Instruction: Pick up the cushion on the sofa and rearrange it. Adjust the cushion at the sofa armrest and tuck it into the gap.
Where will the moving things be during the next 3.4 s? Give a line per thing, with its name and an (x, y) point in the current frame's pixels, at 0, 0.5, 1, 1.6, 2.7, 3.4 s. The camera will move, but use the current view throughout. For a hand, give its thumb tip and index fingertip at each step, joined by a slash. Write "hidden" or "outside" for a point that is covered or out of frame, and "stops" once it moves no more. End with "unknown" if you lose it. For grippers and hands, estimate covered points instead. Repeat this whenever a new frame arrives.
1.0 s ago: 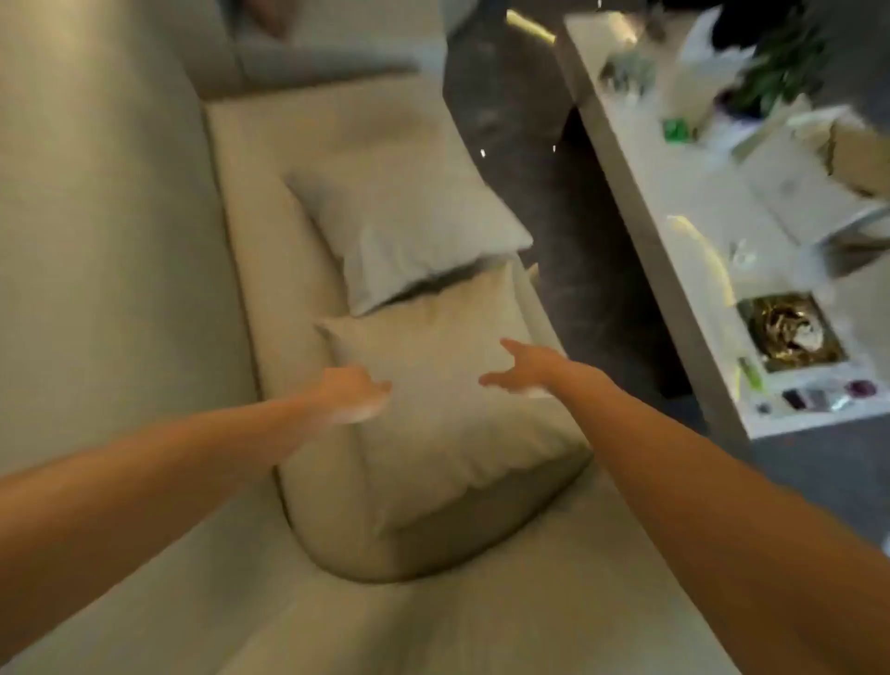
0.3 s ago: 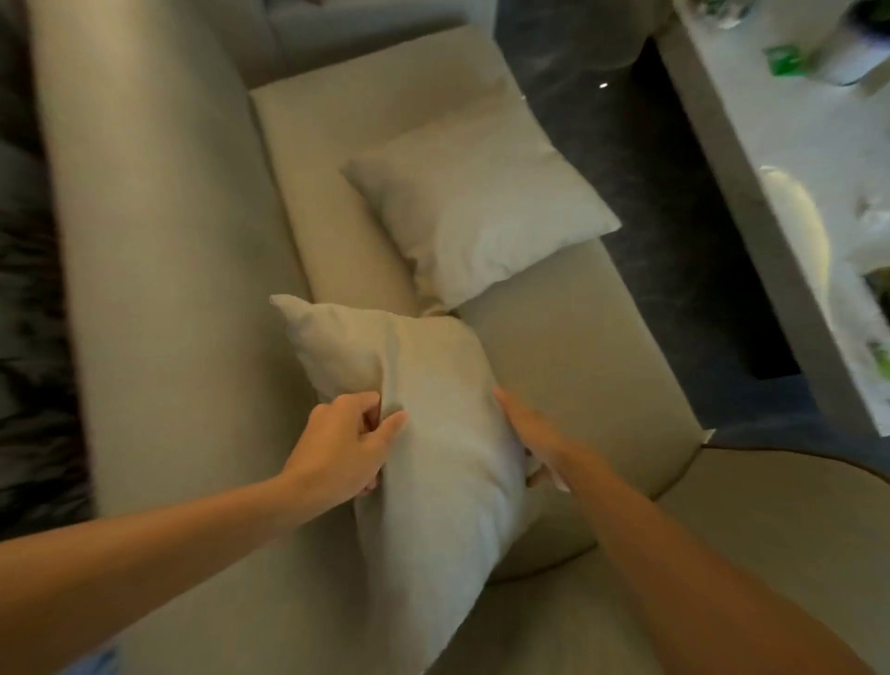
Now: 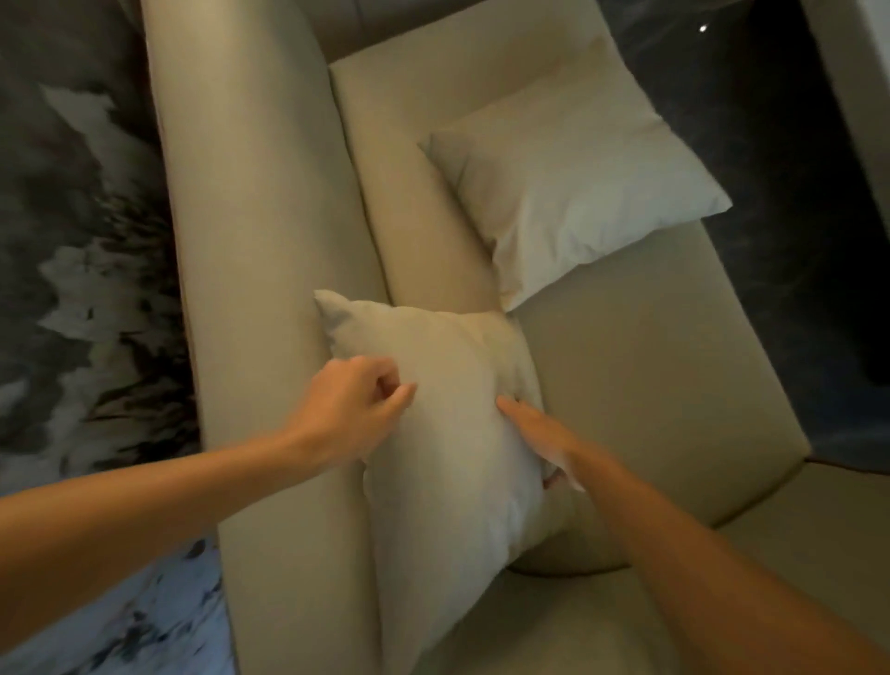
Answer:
beige square cushion: (442, 452) (467, 375) stops
beige square cushion: (573, 170) (555, 186) (461, 124) (301, 148) (313, 324) (313, 324)
left hand: (410, 384)/(379, 412) (518, 226)/(500, 252) (450, 104)/(440, 124) (314, 231)/(309, 218) outside (303, 666)/(259, 612)
right hand: (499, 398)/(509, 411) (596, 197)/(627, 169) (518, 175)/(527, 190) (380, 296)/(386, 299) outside outside/(452, 667)

